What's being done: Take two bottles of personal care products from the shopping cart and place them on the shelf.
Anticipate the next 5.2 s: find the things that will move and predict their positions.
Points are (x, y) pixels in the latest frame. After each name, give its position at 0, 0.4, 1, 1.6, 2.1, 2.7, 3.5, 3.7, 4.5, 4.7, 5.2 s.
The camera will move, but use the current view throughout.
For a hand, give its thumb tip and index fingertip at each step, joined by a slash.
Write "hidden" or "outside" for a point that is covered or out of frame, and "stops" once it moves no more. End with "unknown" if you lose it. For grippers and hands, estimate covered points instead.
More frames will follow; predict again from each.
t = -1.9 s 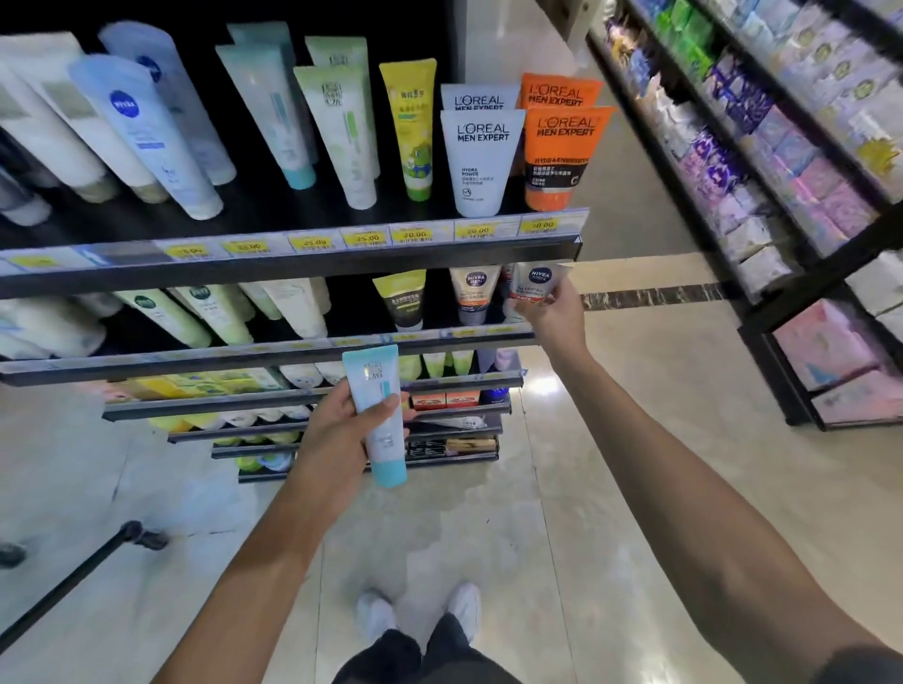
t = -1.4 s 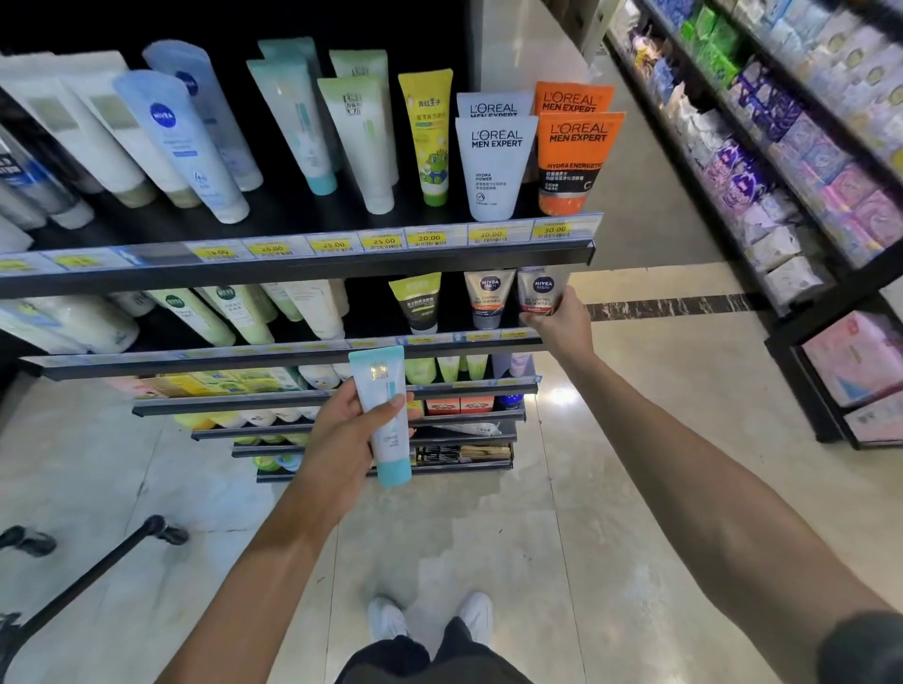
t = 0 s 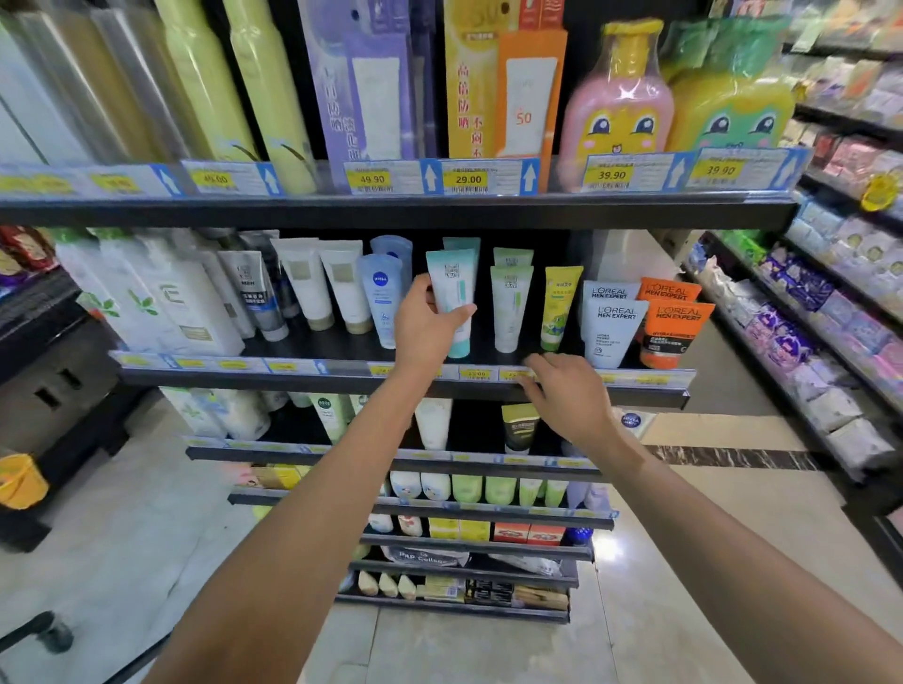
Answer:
left hand: (471, 308)/(446, 284) (472, 318)/(448, 301) (462, 325)/(432, 298) (303, 529)/(282, 523) outside outside outside outside outside outside outside
right hand: (526, 375)/(534, 370) (524, 375)/(534, 372) (525, 375)/(531, 368) (351, 531)/(340, 501) outside outside outside outside outside outside outside

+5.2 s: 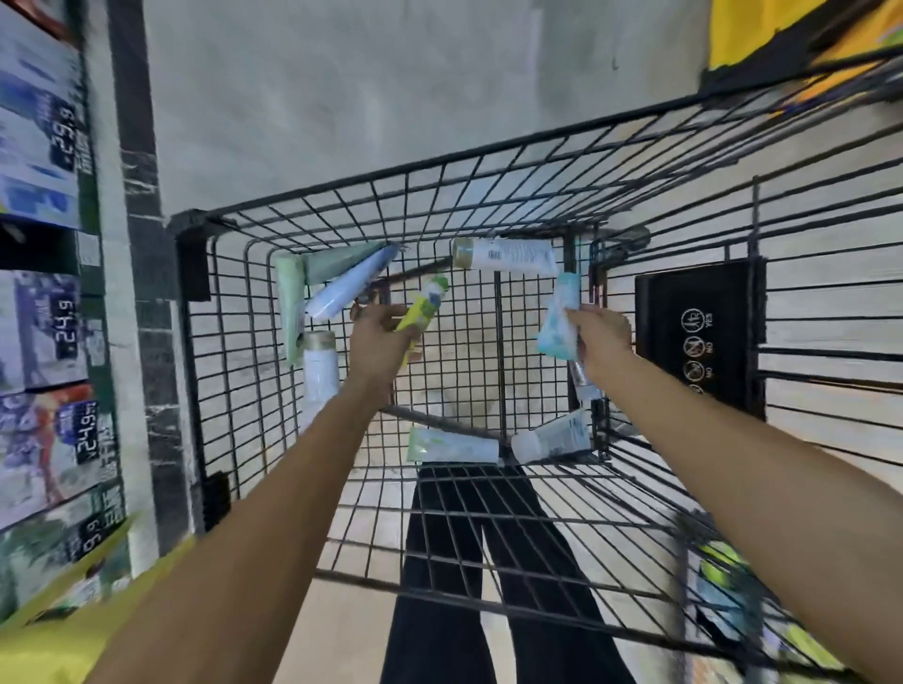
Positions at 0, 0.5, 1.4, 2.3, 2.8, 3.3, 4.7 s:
yellow tube with green cap: (420, 309) (407, 372) outside hidden hidden hidden hidden
pale teal tube with teal cap: (560, 317) (634, 410) outside outside outside hidden hidden
left hand: (419, 326)/(409, 314) (412, 413)/(375, 376) unknown
right hand: (561, 315)/(569, 309) (657, 442)/(682, 392) unknown

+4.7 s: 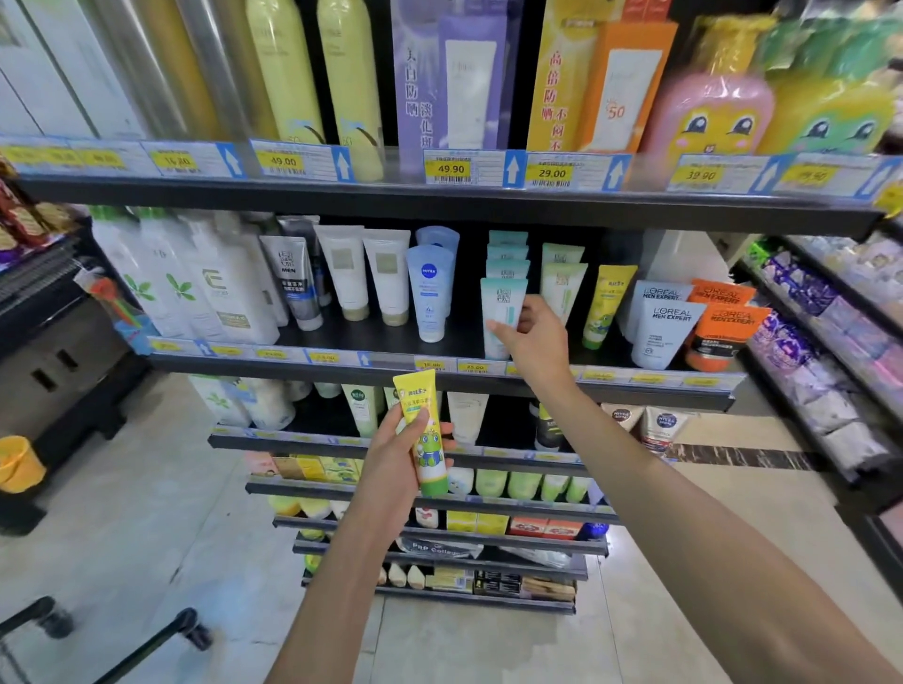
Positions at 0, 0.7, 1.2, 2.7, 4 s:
yellow tube with green cap: (423, 432) (417, 448) (545, 422) (629, 317) (628, 321)
left hand: (427, 412)/(432, 401) (426, 432)/(430, 419) (552, 440)/(543, 404) (621, 340)/(612, 322) (398, 622)/(370, 613)
right hand: (493, 322)/(507, 304) (514, 341)/(539, 317) (684, 386)/(690, 371) (689, 394)/(696, 371) (472, 622)/(448, 585)

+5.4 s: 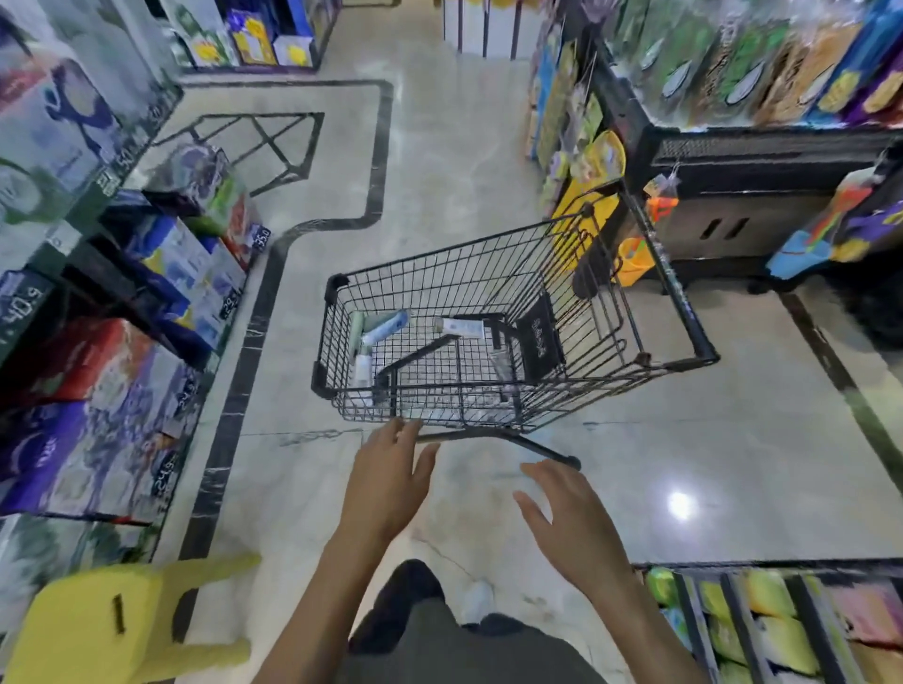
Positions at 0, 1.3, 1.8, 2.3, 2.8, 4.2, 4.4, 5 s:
white tube with gold cap: (363, 371) (363, 355) (372, 364) (395, 341) (410, 261) (582, 558) outside outside
silver men's face wash tube: (502, 368) (485, 345) (484, 352) (464, 324) (490, 263) outside outside outside
left hand: (431, 443)/(418, 424) (368, 376)/(352, 367) (383, 375)/(359, 367) (401, 347)/(389, 361) (407, 283)/(402, 266) (625, 566)/(632, 514) outside outside
right hand: (523, 492)/(524, 466) (483, 368)/(498, 363) (487, 371)/(493, 357) (471, 341)/(468, 334) (488, 287)/(488, 280) (667, 678)/(705, 668) outside outside

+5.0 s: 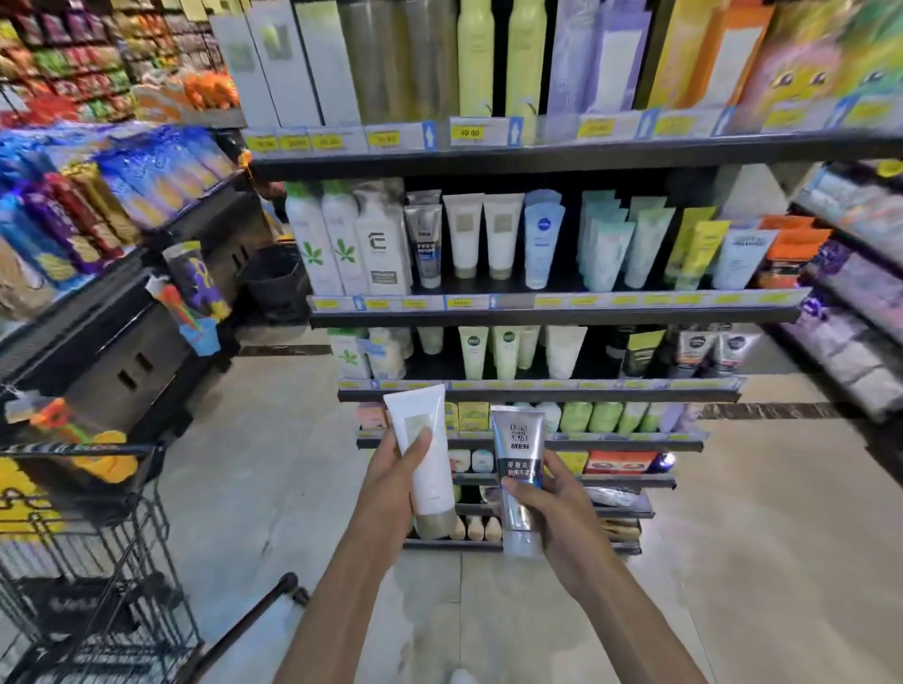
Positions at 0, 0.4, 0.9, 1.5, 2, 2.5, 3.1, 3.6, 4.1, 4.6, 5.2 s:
white tube with gold cap: (426, 458) (463, 343) (488, 236) (502, 244) (506, 249) (504, 249) (504, 249) (504, 249) (504, 249) (504, 249) hidden
silver men's face wash tube: (519, 477) (533, 389) (545, 338) (557, 331) (542, 332) (493, 319) (435, 233) (423, 250) stops
left hand: (430, 436)/(430, 422) (480, 352)/(470, 328) (500, 245)/(484, 229) (510, 259)/(498, 237) (514, 266)/(502, 245) (437, 301)/(425, 281) (395, 316)/(384, 294) (395, 318)/(384, 297) (396, 316)/(384, 296) (390, 317)/(381, 292) (287, 575)/(260, 570)
right hand: (502, 489)/(511, 454) (520, 404)/(531, 378) (530, 356)/(538, 334) (541, 351)/(550, 328) (527, 351)/(536, 328) (481, 337)/(492, 311) (421, 244)/(437, 228) (413, 268)/(428, 250) (412, 269)/(426, 253) (438, 296)/(447, 273) (349, 524)/(331, 510)

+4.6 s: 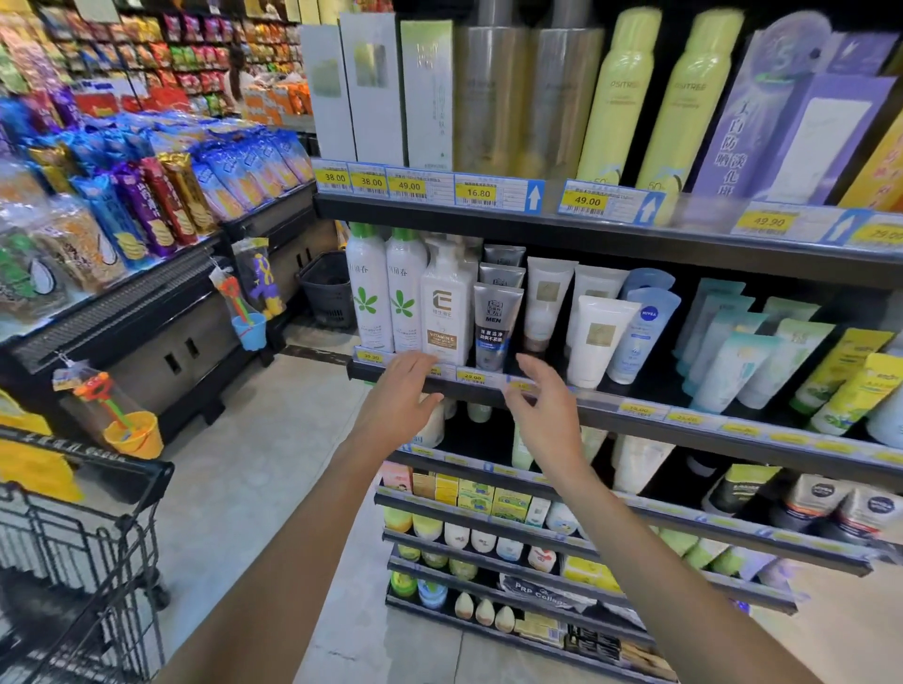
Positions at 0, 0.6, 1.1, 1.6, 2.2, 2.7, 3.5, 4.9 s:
left hand: (440, 392)/(436, 359) outside outside outside outside outside outside outside
right hand: (504, 383)/(518, 354) outside/(319, 651) outside outside outside outside outside outside

